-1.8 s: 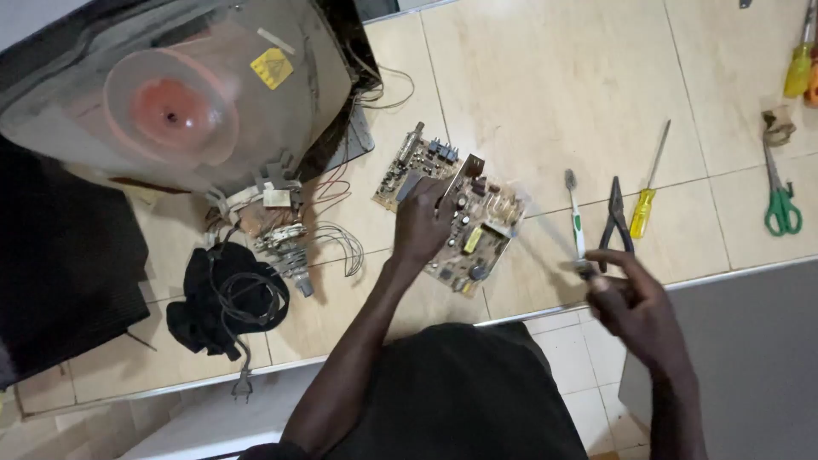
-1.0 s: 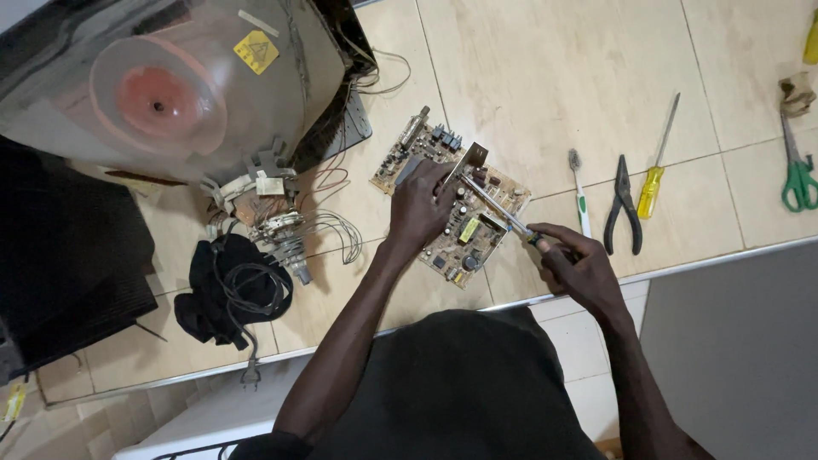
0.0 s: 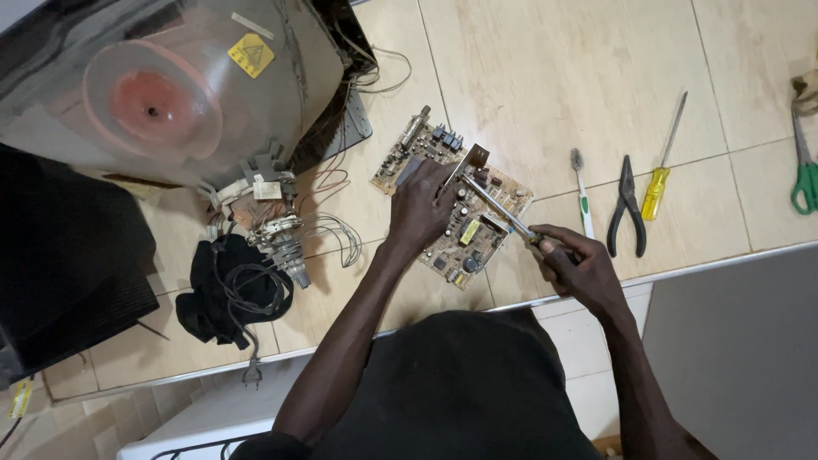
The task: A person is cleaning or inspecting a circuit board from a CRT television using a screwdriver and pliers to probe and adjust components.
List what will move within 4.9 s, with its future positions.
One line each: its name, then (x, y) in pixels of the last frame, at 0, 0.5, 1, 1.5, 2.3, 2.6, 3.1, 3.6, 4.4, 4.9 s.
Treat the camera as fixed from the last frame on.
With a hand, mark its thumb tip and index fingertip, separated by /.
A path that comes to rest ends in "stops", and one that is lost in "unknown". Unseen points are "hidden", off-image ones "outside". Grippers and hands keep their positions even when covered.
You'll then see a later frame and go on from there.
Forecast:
long black-handled screwdriver: (525, 231) (524, 230) (525, 233) (531, 223) (676, 221) (635, 260) (484, 244) (450, 224) (519, 205) (532, 212)
black needle-nose pliers: (626, 194) (626, 194) (626, 194) (626, 194) (609, 200) (495, 235) (396, 203) (417, 204) (412, 193) (417, 196)
left hand: (457, 188)/(463, 170) (455, 187)/(459, 165) (456, 185)/(461, 171) (456, 181)/(462, 172) (425, 218)/(418, 172) (469, 254)/(491, 281) (420, 229)/(397, 201) (400, 220)/(412, 201) (410, 186)/(427, 187) (418, 201)/(428, 189)
right hand: (546, 245)/(530, 232) (544, 244)/(529, 231) (538, 247)/(531, 245) (536, 236)/(546, 232) (632, 244)/(636, 250) (537, 258)/(557, 291) (433, 271)/(456, 283) (410, 256)/(435, 266) (452, 219)/(475, 242) (469, 218)/(490, 246)

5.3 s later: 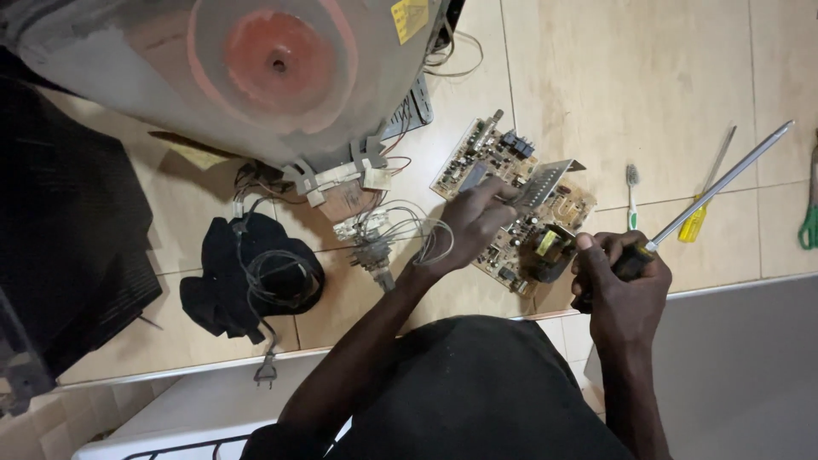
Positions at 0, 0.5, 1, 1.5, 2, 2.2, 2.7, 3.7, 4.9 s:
long black-handled screwdriver: (665, 234) (657, 242) (598, 239) (597, 239) (600, 237) (599, 237) (608, 231) stops
black needle-nose pliers: (504, 201) (513, 208) (511, 215) (513, 219) (516, 228) (523, 229) (505, 194) (523, 197) (516, 228)
left hand: (515, 210)/(522, 199) (527, 207)/(525, 220) (497, 235)/(513, 212) (471, 265)/(502, 264) (509, 263)/(517, 236) (514, 279)/(526, 247) (506, 245)/(508, 214) (495, 229)/(513, 194) (504, 248)/(511, 227)
right hand: (582, 235)/(601, 266) (609, 249)/(610, 264) (562, 258)/(566, 243) (563, 259)/(564, 244) (564, 258)/(566, 242) (568, 257)/(569, 243) (574, 253)/(573, 236) stops

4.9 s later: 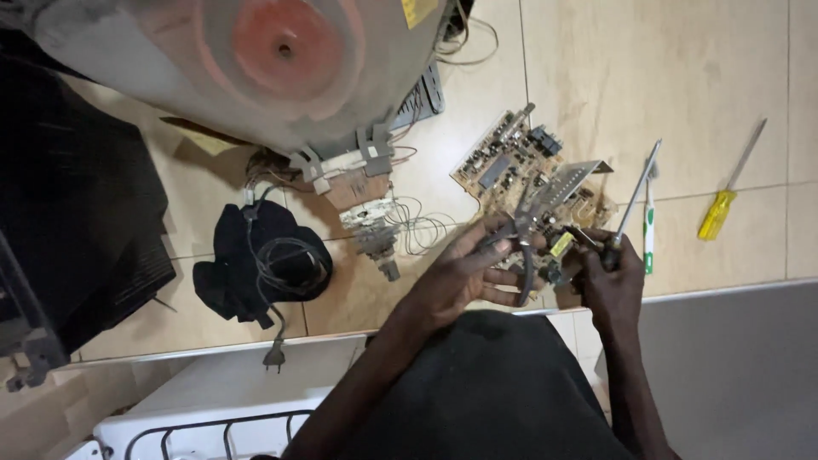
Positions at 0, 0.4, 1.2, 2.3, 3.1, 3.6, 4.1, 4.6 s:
TV circuit board: (534, 195) (531, 194) (533, 200) (562, 208) (543, 208) stops
long black-handled screwdriver: (620, 229) (624, 223) (620, 224) (596, 275) (591, 132) (565, 147) (575, 145) (555, 153)
black needle-nose pliers: (524, 222) (504, 238) (505, 277) (525, 247) (526, 215) stops
left hand: (511, 242)/(519, 221) (507, 250)/(509, 241) (503, 340)/(503, 310) (519, 282)/(513, 257) (530, 229)/(531, 210) (524, 225)/(542, 211) (520, 215)/(540, 204) (524, 220)/(545, 210)
right hand: (587, 248)/(585, 235) (587, 248)/(585, 232) (592, 252)/(587, 235) (556, 283)/(560, 267) (560, 176)/(579, 161) (557, 190)/(567, 168) (566, 180)/(574, 153) (561, 196)/(568, 165)

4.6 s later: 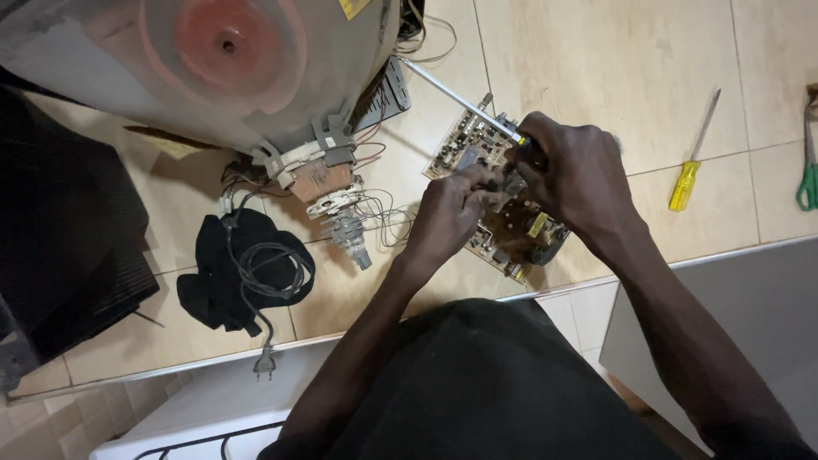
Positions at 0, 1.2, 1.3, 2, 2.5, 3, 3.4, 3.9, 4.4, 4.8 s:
TV circuit board: (504, 192) (504, 192) (504, 190) (505, 191) (505, 191) (503, 193) (507, 195) (521, 202) stops
long black-handled screwdriver: (510, 133) (516, 133) (523, 134) (511, 134) (508, 133) (511, 135) (500, 139) (539, 140) (624, 222) (614, 222)
black needle-nose pliers: (489, 189) (490, 190) (491, 194) (503, 194) (498, 194) (502, 194) (509, 190) (516, 184) (491, 188) (480, 190)
left hand: (486, 199)/(505, 187) (496, 191)/(508, 177) (493, 196)/(509, 180) (508, 199)/(517, 184) (489, 206)/(508, 190) (497, 205)/(516, 165) (513, 226)/(528, 155) (535, 192)/(540, 172) (484, 162)/(482, 179) (478, 165)/(480, 153)
right hand: (521, 173)/(523, 142) (529, 166)/(534, 142) (537, 169)/(539, 141) (539, 167)/(542, 149) (535, 165)/(536, 150) (541, 164)/(543, 154) (532, 172)/(538, 165) (546, 186)/(550, 151) (587, 234)/(597, 230) (579, 236)/(593, 225)

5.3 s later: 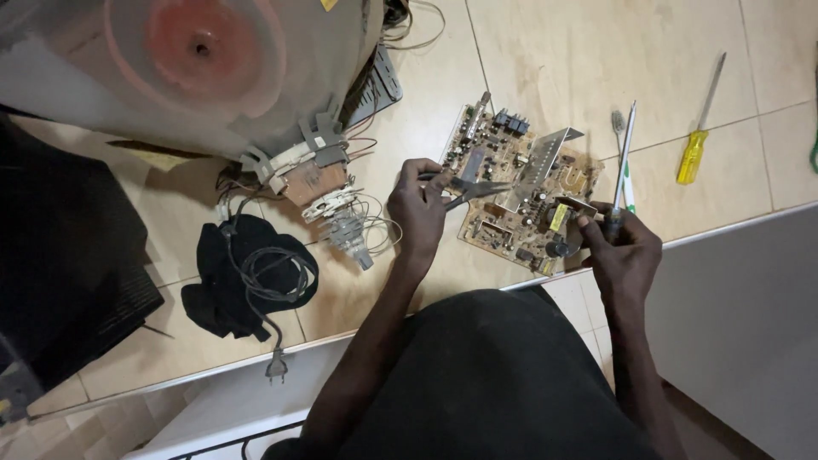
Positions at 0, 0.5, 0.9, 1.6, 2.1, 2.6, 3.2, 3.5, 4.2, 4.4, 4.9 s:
long black-handled screwdriver: (616, 201) (615, 201) (615, 200) (614, 199) (613, 197) (614, 198) (613, 198) (611, 199) (622, 203) (633, 225) (623, 226)
black needle-nose pliers: (468, 189) (493, 185) (519, 175) (511, 181) (523, 167) (522, 161) (540, 156) (543, 155) (529, 152) (528, 154) (550, 168)
left hand: (443, 174)/(438, 169) (508, 166)/(497, 159) (538, 139)/(545, 146) (515, 157)/(508, 124) (531, 157)/(533, 125) (546, 126)/(536, 125) (564, 119)/(563, 133) (556, 122)/(562, 149) (542, 116)/(551, 146) (544, 119)/(546, 142) (560, 119)/(553, 143)
right hand: (584, 220)/(596, 206) (588, 218)/(598, 207) (588, 220)/(596, 208) (593, 221)/(600, 211) (589, 218)/(598, 207) (590, 217)/(601, 207) (591, 217)/(601, 207) (588, 218)/(598, 206) (597, 219)/(609, 210) (634, 254)/(636, 239) (645, 242)/(627, 223)

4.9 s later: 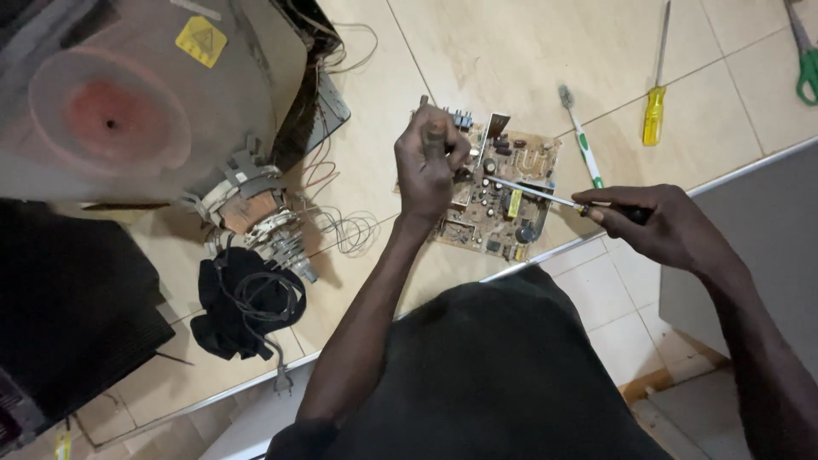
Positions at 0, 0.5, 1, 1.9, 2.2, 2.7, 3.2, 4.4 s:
black needle-nose pliers: (450, 166) (462, 167) (466, 166) (465, 166) (466, 168) (460, 165) (467, 164) (466, 163)
right hand: (593, 217)/(577, 201) (597, 202)/(573, 192) (594, 201)/(571, 190) (592, 203)/(569, 195) (587, 199)/(587, 233) (598, 198)/(582, 227) (595, 200)/(571, 224) (593, 201)/(570, 221)

